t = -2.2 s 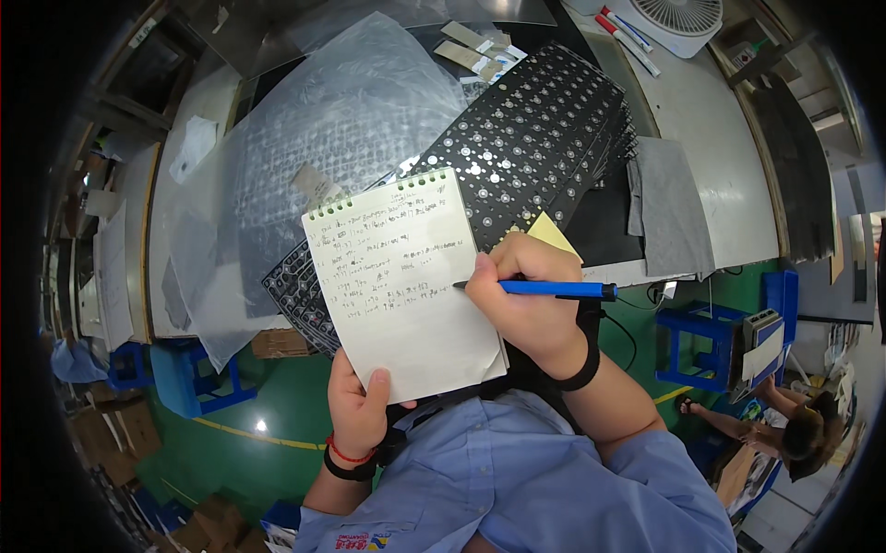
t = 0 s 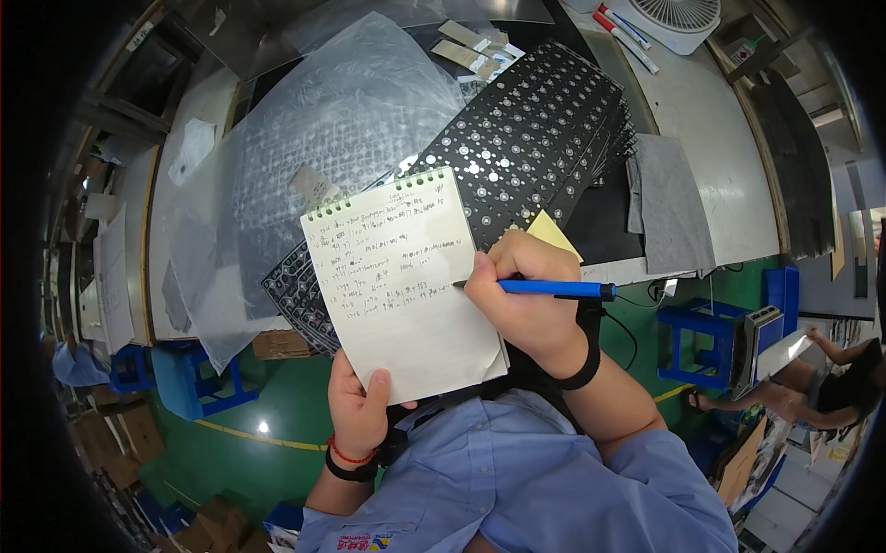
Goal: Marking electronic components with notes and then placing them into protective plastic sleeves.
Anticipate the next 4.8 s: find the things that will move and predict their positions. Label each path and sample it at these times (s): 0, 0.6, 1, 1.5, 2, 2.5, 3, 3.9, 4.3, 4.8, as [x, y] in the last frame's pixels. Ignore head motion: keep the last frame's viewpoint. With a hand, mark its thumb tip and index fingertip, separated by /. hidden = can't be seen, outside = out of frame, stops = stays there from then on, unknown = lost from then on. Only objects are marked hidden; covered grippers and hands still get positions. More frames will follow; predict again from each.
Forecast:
spiral notepad: hidden [405, 287] [405, 287] [405, 289] [407, 287] [407, 291] [315, 307] [364, 322] [334, 435] [327, 333]
blue pen: [537, 288] [535, 288] [541, 289] [603, 308] [586, 327] [554, 328] [534, 336] [495, 440] [557, 350] [541, 359]
yellow sticky note: [548, 234] [548, 234] [548, 234] [548, 234] [540, 247] [543, 232] [532, 246] [526, 245] [536, 248] [532, 239]
right hand: [476, 264]/[506, 284] [477, 265]/[507, 287] [479, 264]/[508, 287] [570, 298]/[567, 270] [534, 313]/[544, 282] [507, 313]/[515, 276] [518, 295]/[531, 260] [492, 307]/[496, 278] [540, 301]/[562, 256] [543, 272]/[539, 250]

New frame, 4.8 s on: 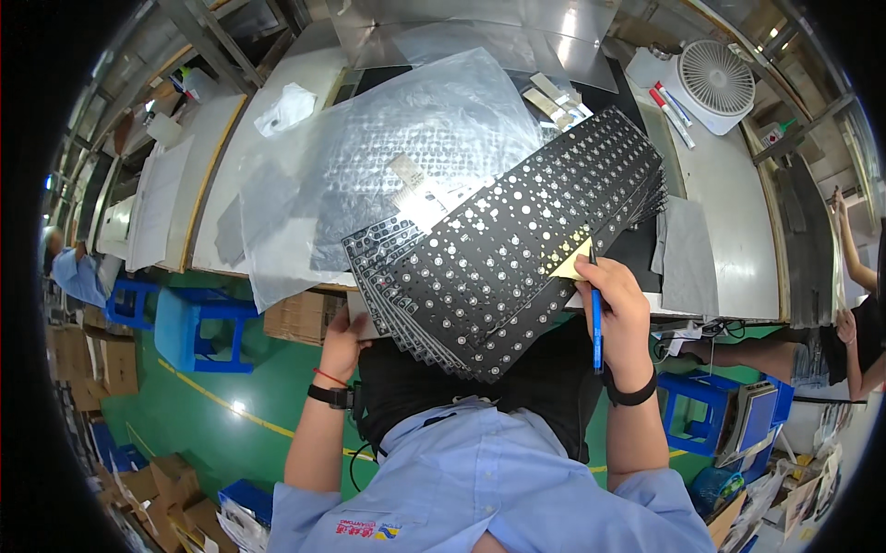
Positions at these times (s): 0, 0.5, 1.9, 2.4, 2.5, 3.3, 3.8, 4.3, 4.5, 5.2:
spiral notepad: [363, 315] hidden [402, 316] stops
blue pen: [595, 311] [604, 287] [710, 237] stops
stack of black keyboard membrane sheets: [507, 242] [510, 240] [469, 202] [471, 200] [467, 201] [486, 215] [479, 234] [497, 240] [547, 215] [634, 229]
translucent plastic sleeve: [383, 166] [383, 166] [383, 166] [383, 166] [383, 166] [383, 166] [383, 166] [383, 166] [383, 166] [361, 183]
yellow sticky note: [573, 263] [572, 253] [457, 231] hidden hidden hidden hidden hidden hidden hidden
left hand: [358, 320]/[358, 307] [355, 325]/[403, 298] [342, 222]/[332, 191] [345, 221]/[335, 190] [342, 224]/[330, 190] [306, 220]/[276, 169] [260, 197]/[282, 204] [275, 191]/[293, 187] [297, 246]/[286, 203] [347, 227]/[330, 188]
right hand: [578, 289]/[581, 268] [592, 266]/[601, 233] [602, 228]/[628, 175] [465, 308]/[483, 233] [488, 292]/[512, 219] [655, 226]/[669, 201] [643, 246]/[672, 228] [651, 279]/[654, 266] [686, 293]/[694, 277] [718, 324]/[721, 314]

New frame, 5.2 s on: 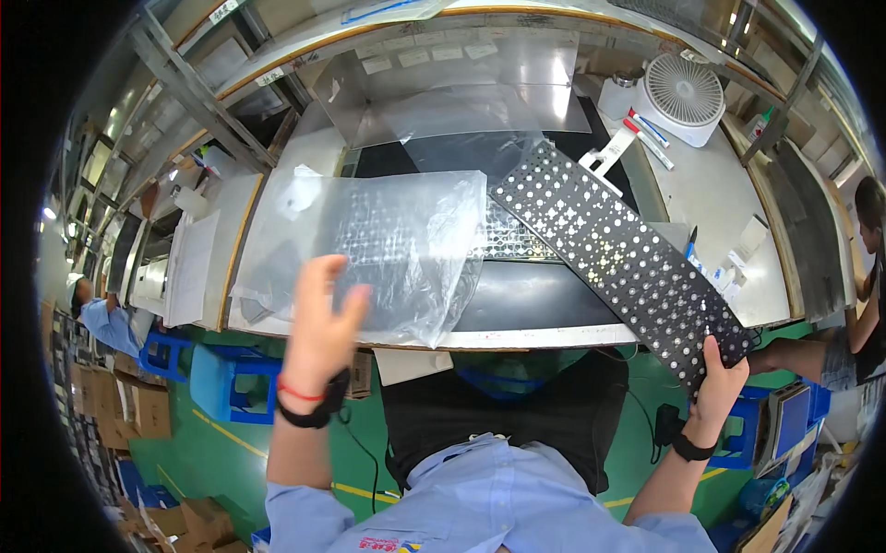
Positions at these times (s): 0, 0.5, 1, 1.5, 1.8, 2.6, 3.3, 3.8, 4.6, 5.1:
stack of black keyboard membrane sheets: [620, 261] [625, 264] [574, 321] [536, 345] [537, 351] [528, 312] [539, 285] [557, 278] [514, 290] [492, 318]
translucent plastic sleeve: [367, 253] [358, 246] [352, 235] [328, 246] [319, 249] [350, 183] [419, 146] [491, 172] [494, 253] [442, 246]
left hand: [354, 294]/[337, 263] [422, 248]/[411, 253] [416, 241]/[412, 244] [384, 228]/[381, 220] [376, 200]/[366, 193] [461, 237]/[456, 226] [425, 263]/[414, 242] [403, 249]/[380, 238] [543, 394]/[522, 384] [528, 289]/[497, 286]
right hand: [712, 338]/[716, 327] [732, 380]/[742, 365] [694, 383]/[699, 371] [671, 403]/[672, 394] [671, 403]/[674, 392] [650, 366]/[654, 352] [656, 361]/[661, 342] [684, 360]/[689, 338] [599, 370]/[601, 359] [546, 393]/[554, 366]

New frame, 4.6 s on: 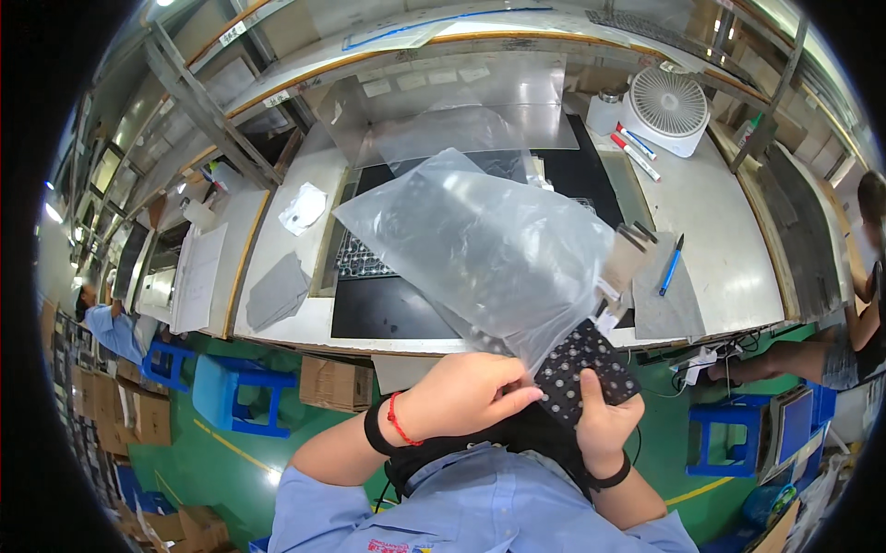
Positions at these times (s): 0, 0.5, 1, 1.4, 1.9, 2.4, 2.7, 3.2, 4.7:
stack of black keyboard membrane sheets: [505, 297] [484, 323] [456, 290] [447, 313] [400, 299] [383, 321] [405, 337] [407, 332] [464, 295]
translucent plastic sleeve: [478, 256] [424, 244] [434, 255] [446, 277] [398, 268] [375, 287] [410, 295] [409, 293] [473, 263]
left hand: [532, 394]/[512, 385] [512, 291]/[484, 289] [558, 359]/[518, 382] [567, 384]/[534, 391] [503, 331]/[477, 279] [553, 364]/[532, 364] [361, 242]/[357, 231] [304, 213]/[302, 231] [338, 213]/[339, 217]
right hand: [588, 373]/[590, 363] [537, 396]/[543, 368] [527, 399]/[525, 371] [560, 357]/[556, 351] [519, 360]/[519, 348] [471, 370]/[472, 344] [505, 342]/[503, 327] [546, 218]/[539, 218] [623, 147]/[617, 129]

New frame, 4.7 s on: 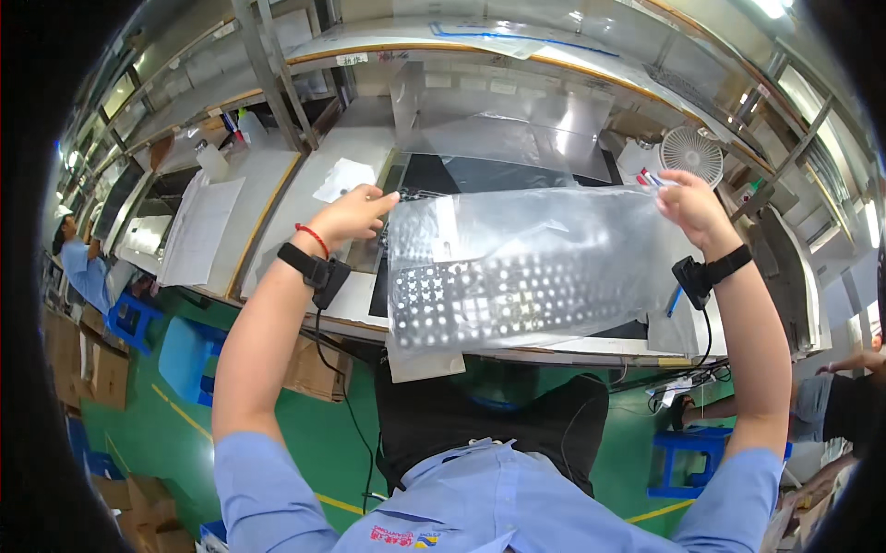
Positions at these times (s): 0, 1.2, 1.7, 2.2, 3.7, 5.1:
stack of black keyboard membrane sheets: [505, 293] [515, 269] [513, 272] [516, 287] [537, 306] [501, 282]
translucent plastic sleeve: [519, 265] [508, 244] [514, 249] [519, 258] [540, 273] [510, 239]
right hand: [660, 192]/[655, 175] [609, 223]/[622, 215] [613, 233]/[611, 239] [641, 252]/[643, 239] [691, 302]/[712, 274] [621, 306]/[620, 292]

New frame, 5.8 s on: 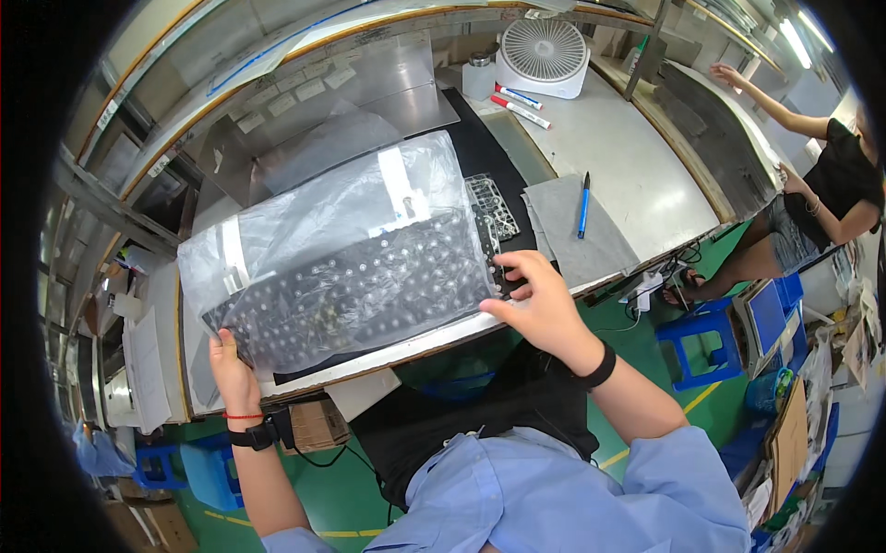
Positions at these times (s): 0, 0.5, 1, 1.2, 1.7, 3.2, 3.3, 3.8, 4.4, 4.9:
stack of black keyboard membrane sheets: [357, 290] [366, 302] [365, 304] [361, 306] [373, 329] [367, 319] [368, 318] [362, 308] [341, 319] [350, 322]
translucent plastic sleeve: [343, 256] [358, 260] [352, 255] [351, 261] [356, 268] [355, 267] [359, 263] [349, 274] [331, 293] [338, 302]
left hand: [223, 328]/[231, 318] [222, 331]/[231, 321] [213, 347]/[218, 330] [213, 347]/[216, 331] [211, 346]/[217, 329] [210, 345]/[214, 331] [212, 343]/[216, 329] [194, 352]/[196, 327] [184, 342]/[190, 323] [210, 345]/[209, 320]
right hand: [491, 294]/[498, 268] [514, 314]/[517, 310] [504, 274]/[497, 241] [490, 289]/[479, 258] [515, 312]/[515, 312] [508, 328]/[506, 329] [511, 318]/[503, 309] [492, 288]/[492, 251] [474, 295]/[476, 272] [479, 297]/[475, 257]

